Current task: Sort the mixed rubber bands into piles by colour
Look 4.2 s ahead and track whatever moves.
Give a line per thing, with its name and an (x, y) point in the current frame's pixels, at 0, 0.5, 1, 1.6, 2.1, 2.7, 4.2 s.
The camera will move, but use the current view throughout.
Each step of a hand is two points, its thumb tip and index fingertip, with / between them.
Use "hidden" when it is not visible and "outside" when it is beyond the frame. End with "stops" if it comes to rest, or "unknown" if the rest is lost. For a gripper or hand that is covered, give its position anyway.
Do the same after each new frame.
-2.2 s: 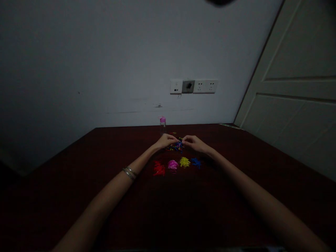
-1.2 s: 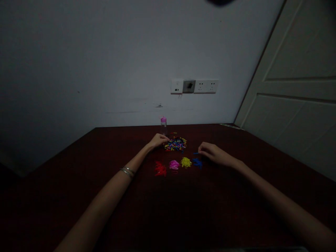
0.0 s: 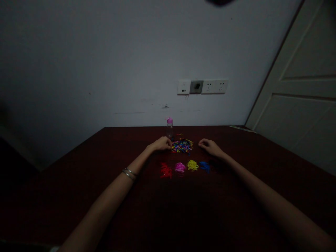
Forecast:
left hand: (170, 149)/(171, 149) (171, 148)/(172, 149) (178, 149)/(178, 149) (185, 154)/(186, 153) (167, 140)/(168, 140) (167, 140)/(168, 141) (173, 152)/(175, 152)
right hand: (200, 145)/(199, 145) (201, 145)/(200, 145) (200, 146)/(199, 146) (200, 146)/(199, 146) (193, 148)/(192, 145) (195, 145)/(194, 142) (198, 148)/(197, 146)

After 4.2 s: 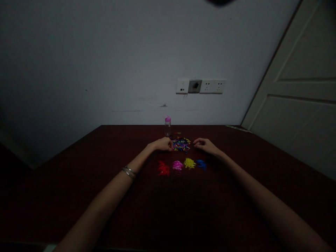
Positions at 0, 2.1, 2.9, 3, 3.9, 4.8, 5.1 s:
blue rubber band: hidden (189, 150) (200, 160) hidden hidden hidden hidden
yellow rubber band: hidden hidden hidden hidden (178, 148) (190, 158) hidden
right hand: (195, 146)/(194, 144) (189, 151)/(190, 152) (203, 161)/(202, 161) (203, 158)/(201, 157) (196, 143)/(195, 145) (198, 147)/(194, 148) (196, 148)/(193, 148)

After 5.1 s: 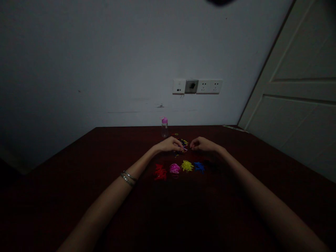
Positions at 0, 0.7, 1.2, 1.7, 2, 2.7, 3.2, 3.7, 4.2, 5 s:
pink rubber band: hidden (186, 146) (188, 145) (178, 156) (176, 164) hidden hidden hidden hidden hidden
blue rubber band: hidden hidden hidden hidden (174, 149) (177, 151) (198, 165) hidden hidden hidden
yellow rubber band: (176, 155) (176, 155) (176, 155) (176, 155) (176, 155) (176, 155) (176, 155) (176, 155) (176, 155) (184, 160)
left hand: (183, 151)/(183, 151) (169, 142)/(168, 142) (168, 141)/(168, 142) (169, 142)/(170, 143) (172, 151)/(174, 150) (175, 152)/(177, 153) (196, 165)/(198, 166) (173, 136)/(172, 140) (166, 136)/(166, 140) (171, 140)/(170, 142)
right hand: (194, 150)/(191, 149) (190, 149)/(187, 149) (191, 146)/(190, 145) (183, 157)/(181, 155) (182, 164)/(177, 163) (192, 145)/(190, 145) (193, 144)/(192, 144) (187, 151)/(183, 151) (179, 156)/(174, 156) (190, 158)/(182, 159)

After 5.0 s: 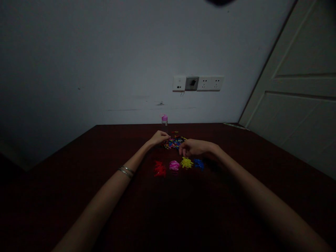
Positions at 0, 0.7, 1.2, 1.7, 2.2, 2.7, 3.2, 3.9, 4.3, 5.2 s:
pink rubber band: hidden (171, 146) (170, 145) (170, 145) (173, 159) hidden hidden hidden hidden hidden
pink rubber band: hidden hidden hidden hidden hidden (186, 143) (187, 142) (172, 159) hidden hidden
left hand: (170, 137)/(170, 139) (169, 148)/(169, 148) (168, 148)/(168, 149) (168, 147)/(169, 148) (172, 158)/(174, 159) (167, 137)/(167, 141) (157, 133)/(158, 137) (156, 134)/(157, 138) (157, 135)/(158, 138) (172, 147)/(172, 146)
right hand: (189, 155)/(182, 157) (199, 145)/(197, 145) (198, 145)/(196, 146) (198, 144)/(195, 145) (195, 144)/(192, 145) (189, 146)/(186, 143) (191, 144)/(188, 142) (180, 160)/(173, 159) (183, 154)/(178, 152) (195, 147)/(191, 146)

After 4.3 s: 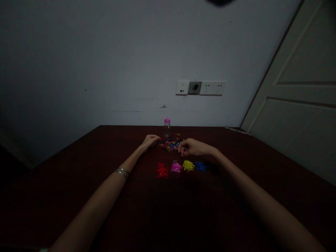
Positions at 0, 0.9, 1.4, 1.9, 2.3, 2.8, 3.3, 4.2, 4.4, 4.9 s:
pink rubber band: hidden (174, 147) (174, 143) (175, 159) (174, 161) (174, 160) (173, 160) (174, 161) (175, 161) hidden
blue rubber band: hidden hidden hidden hidden hidden hidden hidden (187, 149) (197, 156) hidden
left hand: (160, 137)/(160, 140) (174, 149)/(174, 148) (173, 144)/(173, 145) (173, 158)/(175, 159) (173, 154)/(175, 155) (173, 161)/(174, 161) (171, 163)/(171, 162) (172, 161)/(173, 160) (173, 158)/(173, 158) (172, 144)/(173, 145)
right hand: (185, 156)/(180, 155) (197, 150)/(193, 149) (197, 150)/(192, 149) (195, 151)/(191, 150) (193, 151)/(189, 150) (189, 154)/(186, 154) (182, 161)/(178, 163) (191, 150)/(188, 151) (201, 155)/(199, 157) (198, 153)/(195, 154)

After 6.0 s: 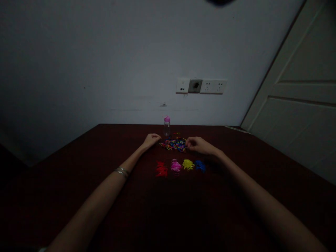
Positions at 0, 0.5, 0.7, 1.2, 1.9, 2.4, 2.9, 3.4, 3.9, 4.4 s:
pink rubber band: hidden hidden hidden hidden (174, 142) (179, 143) (179, 143) (176, 152) (174, 159) hidden
black rubber band: hidden hidden hidden hidden hidden (180, 144) (180, 143) (186, 145) (192, 143) (210, 159)
left hand: (161, 138)/(161, 139) (173, 147)/(175, 146) (172, 148)/(174, 147) (172, 146)/(173, 147) (173, 144)/(174, 144) (179, 142)/(179, 143) (179, 141)/(179, 143) (175, 152)/(176, 152) (173, 154)/(174, 154) (170, 140)/(170, 145)
right hand: (190, 149)/(186, 148) (184, 154)/(179, 153) (188, 148)/(185, 148) (190, 146)/(188, 145) (190, 147)/(188, 147) (181, 149)/(179, 148) (180, 147)/(180, 150) (188, 146)/(188, 149) (194, 144)/(195, 147) (216, 159)/(214, 158)

